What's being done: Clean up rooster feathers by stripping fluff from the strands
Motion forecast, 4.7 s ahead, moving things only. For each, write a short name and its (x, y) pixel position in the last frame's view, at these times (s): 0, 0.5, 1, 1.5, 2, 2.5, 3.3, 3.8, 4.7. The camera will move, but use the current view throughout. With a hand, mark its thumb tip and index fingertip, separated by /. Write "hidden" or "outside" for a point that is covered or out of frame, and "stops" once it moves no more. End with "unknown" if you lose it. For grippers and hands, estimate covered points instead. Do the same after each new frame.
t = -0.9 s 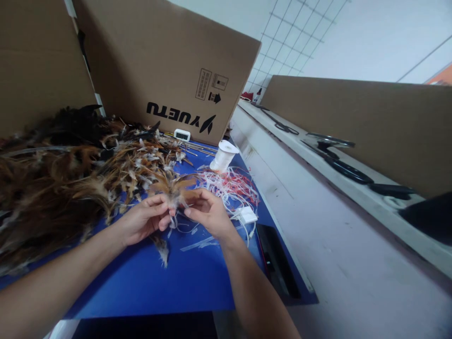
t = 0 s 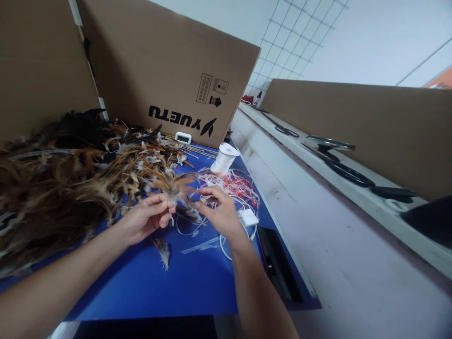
small bunch of brown rooster feathers: (174, 190) (178, 194) (178, 194) (180, 191) (175, 184) (174, 183) (178, 188) (182, 194) (196, 227)
left hand: (171, 205)/(166, 208) (174, 211)/(173, 213) (173, 209)/(172, 212) (174, 202)/(173, 206) (170, 197)/(168, 200) (166, 195)/(165, 197) (170, 198)/(169, 201) (170, 202)/(171, 209) (178, 221)/(180, 230)
right hand: (197, 202)/(198, 193) (184, 206)/(180, 208) (191, 198)/(192, 205) (195, 201)/(190, 196) (198, 202)/(189, 199) (205, 206)/(199, 209) (182, 208)/(182, 199) (180, 212)/(177, 215) (184, 207)/(185, 210)

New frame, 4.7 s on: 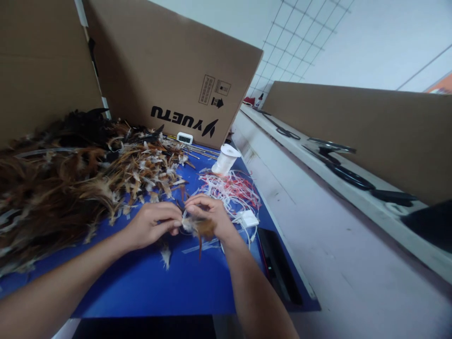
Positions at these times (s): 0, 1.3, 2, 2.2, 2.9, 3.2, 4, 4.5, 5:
small bunch of brown rooster feathers: (197, 227) (195, 223) (186, 198) (186, 197) (186, 198) (185, 199) (182, 199) (183, 199) (180, 201)
left hand: (180, 220)/(181, 230) (178, 219)/(180, 228) (174, 205)/(174, 212) (173, 207)/(174, 213) (172, 207)/(178, 205) (173, 205)/(176, 209) (173, 203)/(171, 205) (173, 201)/(170, 202) (170, 199)/(167, 200)
right hand: (186, 207)/(187, 210) (189, 207)/(188, 209) (181, 206)/(181, 208) (179, 205)/(178, 208) (181, 206)/(186, 208) (178, 208)/(184, 210) (178, 212)/(184, 211) (178, 211)/(185, 211) (180, 208)/(183, 210)

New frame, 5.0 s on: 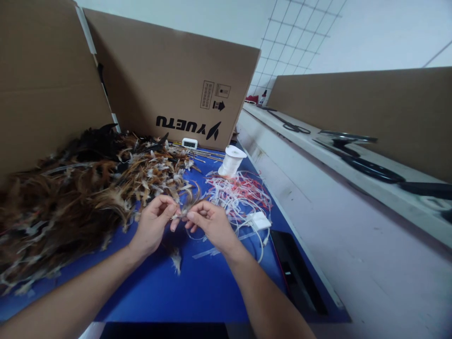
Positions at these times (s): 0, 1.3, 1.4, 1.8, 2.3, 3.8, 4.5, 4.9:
small bunch of brown rooster feathers: (186, 206) (191, 226) (190, 230) (188, 237) (189, 243) (186, 240) (184, 227) (188, 215)
left hand: (177, 205)/(174, 206) (189, 218)/(182, 215) (189, 220)/(182, 217) (189, 225)/(181, 220) (190, 226)/(185, 218) (186, 216)/(183, 218) (185, 211)/(181, 214) (185, 209)/(181, 212)
right hand: (187, 213)/(190, 216) (192, 218)/(191, 219) (191, 219)/(191, 221) (186, 225)/(190, 220) (184, 228)/(190, 225) (184, 219)/(189, 219) (188, 224)/(191, 219) (192, 218)/(187, 224)

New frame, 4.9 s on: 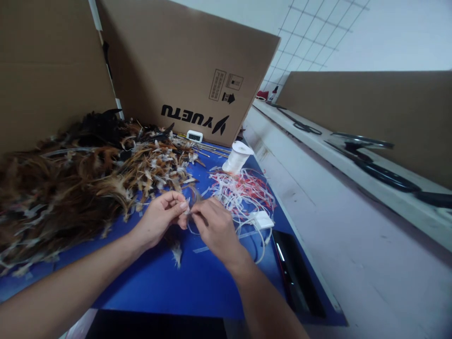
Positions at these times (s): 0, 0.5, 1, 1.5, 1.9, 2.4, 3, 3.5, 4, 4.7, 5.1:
small bunch of brown rooster feathers: (192, 209) (192, 216) (195, 216) (197, 216) (198, 217) (199, 228) (197, 228) (199, 226) (197, 218) (194, 220) (192, 222)
left hand: (190, 203)/(184, 205) (190, 206)/(186, 207) (192, 209)/(189, 210) (193, 211)/(189, 208) (195, 214)/(192, 211) (198, 223)/(194, 220) (195, 221)/(191, 220) (197, 221)/(191, 220) (194, 215)/(189, 216) (194, 216)/(186, 213) (193, 216)/(186, 213)
right hand: (196, 212)/(191, 218) (192, 209)/(191, 210) (190, 213)/(194, 212) (197, 213)/(197, 208) (200, 212)/(200, 207) (198, 215)/(195, 215) (200, 218)/(190, 215) (202, 215)/(197, 220) (200, 219)/(197, 223) (200, 221)/(193, 215) (198, 220)/(193, 218)

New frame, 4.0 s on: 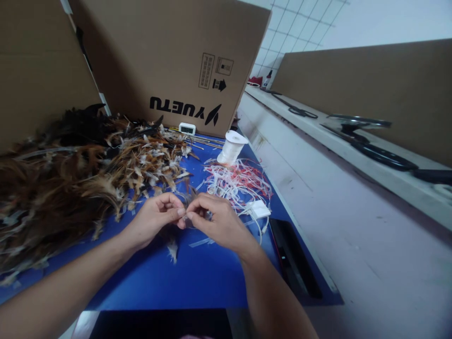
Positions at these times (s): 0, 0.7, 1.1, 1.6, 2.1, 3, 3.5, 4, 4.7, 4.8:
small bunch of brown rooster feathers: (189, 213) (186, 216) (185, 218) (185, 218) (187, 219) (189, 224) (189, 224) (188, 225) (197, 225) (198, 225)
right hand: (192, 214)/(188, 218) (192, 216)/(185, 210) (190, 215)/(185, 213) (191, 214)/(188, 213) (190, 213)/(187, 209) (187, 211)/(185, 212) (188, 210)/(187, 213) (189, 210)/(188, 214) (197, 213)/(195, 216) (199, 213)/(197, 215)

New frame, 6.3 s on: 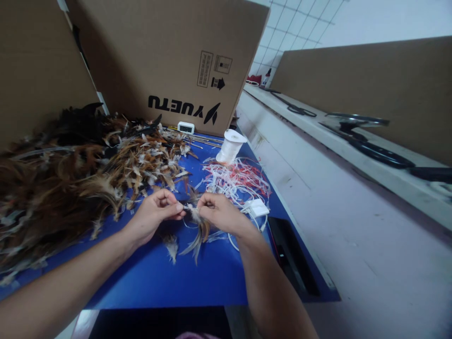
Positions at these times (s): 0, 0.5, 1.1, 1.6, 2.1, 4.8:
small bunch of brown rooster feathers: (198, 225) (196, 229) (189, 193) (175, 175) (175, 175) hidden
left hand: (184, 206)/(175, 203) (188, 214)/(189, 205) (174, 192)/(171, 197) (167, 188)/(166, 193) (167, 190)/(168, 191) unknown
right hand: (200, 211)/(199, 213) (196, 214)/(194, 216) (214, 189)/(214, 187) (206, 196)/(204, 196) (200, 201)/(198, 203) (197, 207)/(192, 206)

